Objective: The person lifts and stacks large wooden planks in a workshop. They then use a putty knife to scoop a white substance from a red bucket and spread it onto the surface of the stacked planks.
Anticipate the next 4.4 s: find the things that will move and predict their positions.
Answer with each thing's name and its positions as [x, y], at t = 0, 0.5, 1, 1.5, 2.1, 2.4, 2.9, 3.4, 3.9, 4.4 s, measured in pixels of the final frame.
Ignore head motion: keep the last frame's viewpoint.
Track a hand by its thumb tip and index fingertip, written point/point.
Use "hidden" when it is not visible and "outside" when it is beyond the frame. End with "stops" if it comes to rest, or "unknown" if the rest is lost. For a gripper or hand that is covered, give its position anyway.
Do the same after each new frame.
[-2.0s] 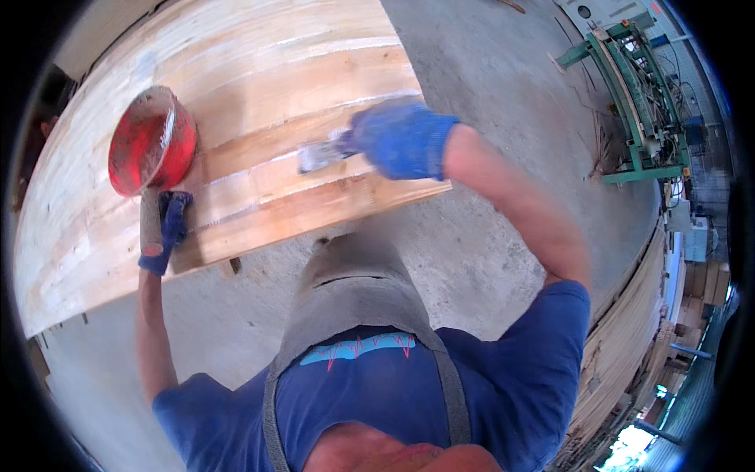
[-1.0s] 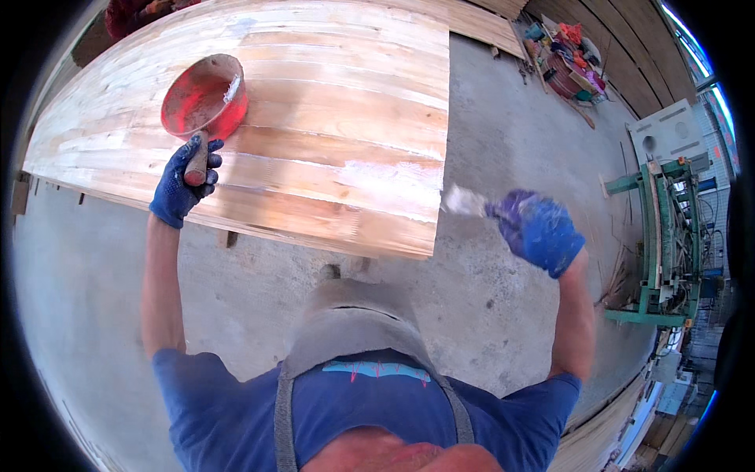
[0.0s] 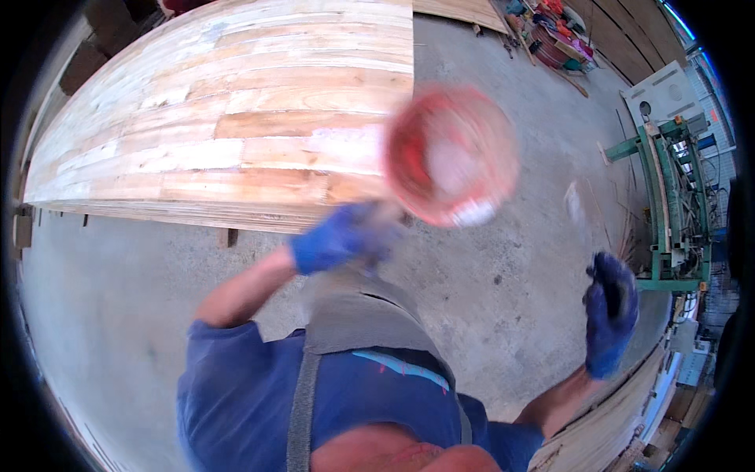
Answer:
red scoop bucket with handle: [449, 156] [595, 363] [567, 417] [559, 425] [528, 411] [526, 411] [526, 411] hidden hidden hidden
black-handled glue brush: [580, 218] [572, 357] [543, 395] [539, 411] [511, 402] [511, 403] hidden hidden hidden hidden
left hand: [392, 236]/[403, 219] [524, 339]/[515, 341] [528, 382]/[520, 381] [528, 404]/[523, 403] [501, 397]/[497, 394] [505, 386]/[499, 384] [441, 443]/[435, 445] [433, 425]/[436, 423] [464, 378]/[467, 374] [440, 365]/[443, 357]
right hand: [591, 287]/[603, 259] [569, 372]/[576, 367] [432, 428]/[427, 428] [479, 443]/[478, 444] [478, 422]/[479, 421] [482, 437]/[482, 437] [534, 426]/[534, 425] [567, 296]/[565, 295] [515, 141]/[504, 141] [438, 136]/[424, 138]

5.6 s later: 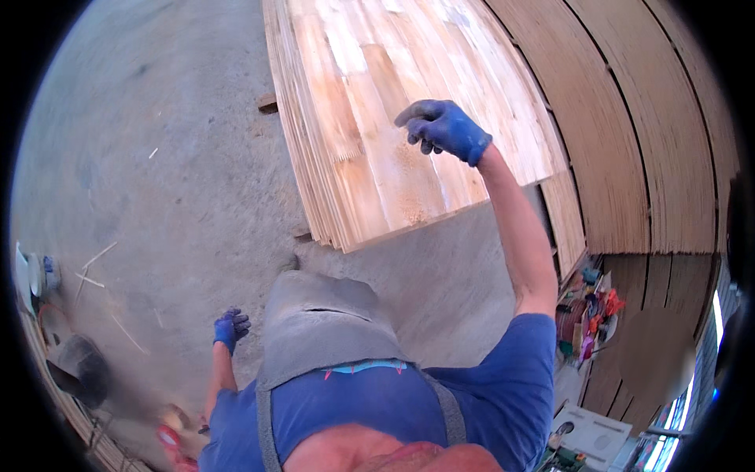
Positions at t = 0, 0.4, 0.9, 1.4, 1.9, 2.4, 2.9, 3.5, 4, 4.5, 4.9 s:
left hand: [233, 307]/[241, 309] [240, 309]/[249, 314] [232, 301]/[241, 305] [241, 315]/[250, 318] [234, 319]/[242, 323] [235, 322]/[244, 322] [283, 390]/[290, 387] [257, 433]/[262, 428] outside/[199, 463] outside outside
right hand: [411, 124]/[402, 124] [410, 123]/[402, 118] [425, 149]/[426, 141] [465, 148]/[458, 140] [401, 119]/[394, 117] [428, 150]/[420, 155] [428, 186]/[422, 185] [325, 292]/[325, 285] outside [177, 429]/[174, 425] outside

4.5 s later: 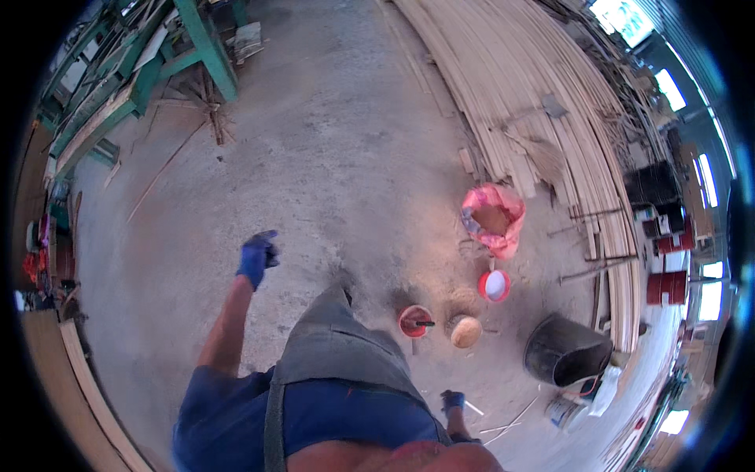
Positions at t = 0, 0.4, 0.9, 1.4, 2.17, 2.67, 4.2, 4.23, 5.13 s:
left hand: [268, 234]/[277, 233] [325, 126]/[329, 129] [284, 100]/[289, 109] [323, 29]/[327, 36] outside outside outside outside outside
right hand: [435, 393]/[434, 396] [434, 250]/[429, 254] [411, 51]/[406, 55] outside/[406, 1] outside outside outside stops

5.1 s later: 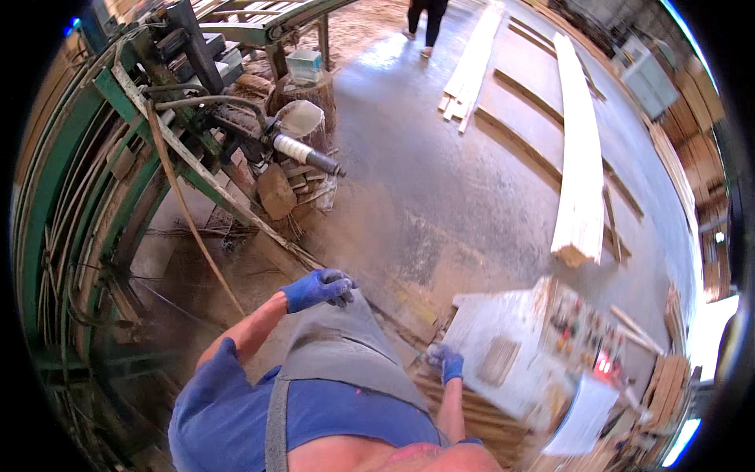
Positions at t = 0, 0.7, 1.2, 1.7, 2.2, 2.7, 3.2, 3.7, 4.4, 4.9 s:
bunch of long wooden planks: hidden [478, 76] [478, 76] [478, 76] [478, 76] [478, 76] [478, 76] [481, 81] [472, 95] [497, 69]
left hand: [345, 284]/[352, 286] [463, 118]/[465, 125] [433, 74]/[433, 81] [443, 47]/[442, 52] [457, 56]/[454, 57] [454, 60]/[456, 61] [453, 61]/[455, 62] [454, 60]/[456, 62] [453, 61]/[455, 63] [447, 61]/[446, 62]
right hand: [440, 344]/[433, 345] [463, 267]/[459, 270] [492, 135]/[489, 138] [472, 131]/[470, 132] [470, 96]/[468, 98] [459, 105]/[466, 109] [458, 98]/[464, 103] [463, 114]/[467, 118] [452, 131]/[458, 136] [486, 97]/[490, 105]

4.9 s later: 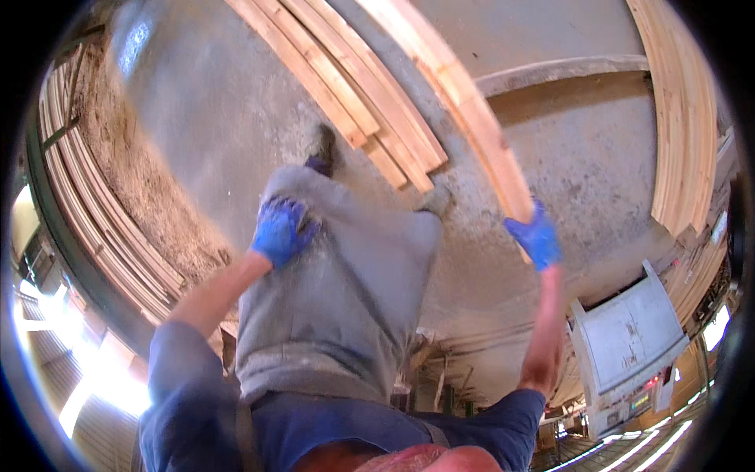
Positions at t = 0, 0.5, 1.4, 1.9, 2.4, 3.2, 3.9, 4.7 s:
bunch of long wooden planks: [454, 83] [226, 117] [134, 273] [97, 287] [53, 191] [53, 112] hidden hidden
left hand: [313, 226]/[306, 212] [315, 280]/[344, 263] [307, 423]/[312, 416] [176, 345]/[186, 336] [187, 377]/[189, 369] [117, 290]/[118, 286] [119, 275]/[124, 275] [128, 274]/[135, 276]
right hand: [507, 222]/[523, 206] [391, 353]/[426, 330] [203, 320]/[217, 317] [204, 383]/[219, 376] [73, 173]/[89, 185] [74, 149]/[81, 167] [73, 70]/[76, 98] unknown

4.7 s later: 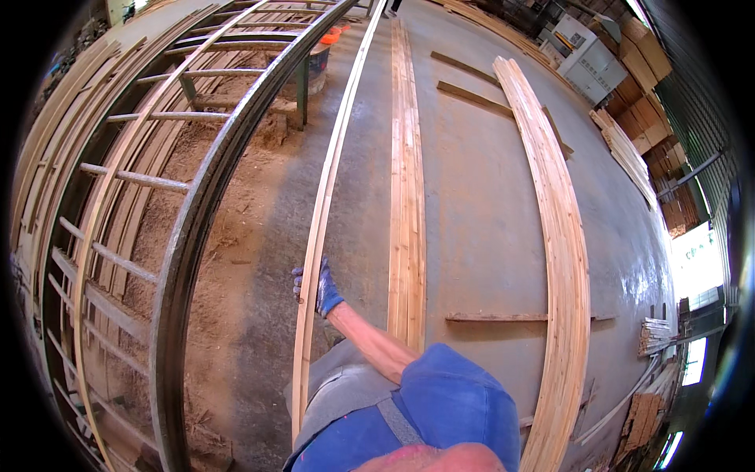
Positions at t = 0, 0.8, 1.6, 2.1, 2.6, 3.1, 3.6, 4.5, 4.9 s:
bunch of long wooden planks: [321, 212] [214, 249] [183, 199] [193, 188] [174, 209] [186, 183] [204, 119] [243, 85] [248, 75]
left hand: [274, 458]/[266, 457] outside [170, 395]/[145, 386] [161, 382]/[156, 381] [145, 368]/[129, 367] [151, 327]/[132, 317] [179, 171]/[166, 168] [206, 140]/[201, 144] [202, 152]/[196, 157]
right hand: [329, 255]/[295, 273] [214, 247]/[207, 254] [165, 232]/[171, 237] [174, 235]/[177, 241] [148, 254]/[156, 260] [253, 190]/[252, 195] [298, 131]/[296, 135] [253, 64]/[255, 71] [246, 61]/[247, 72]

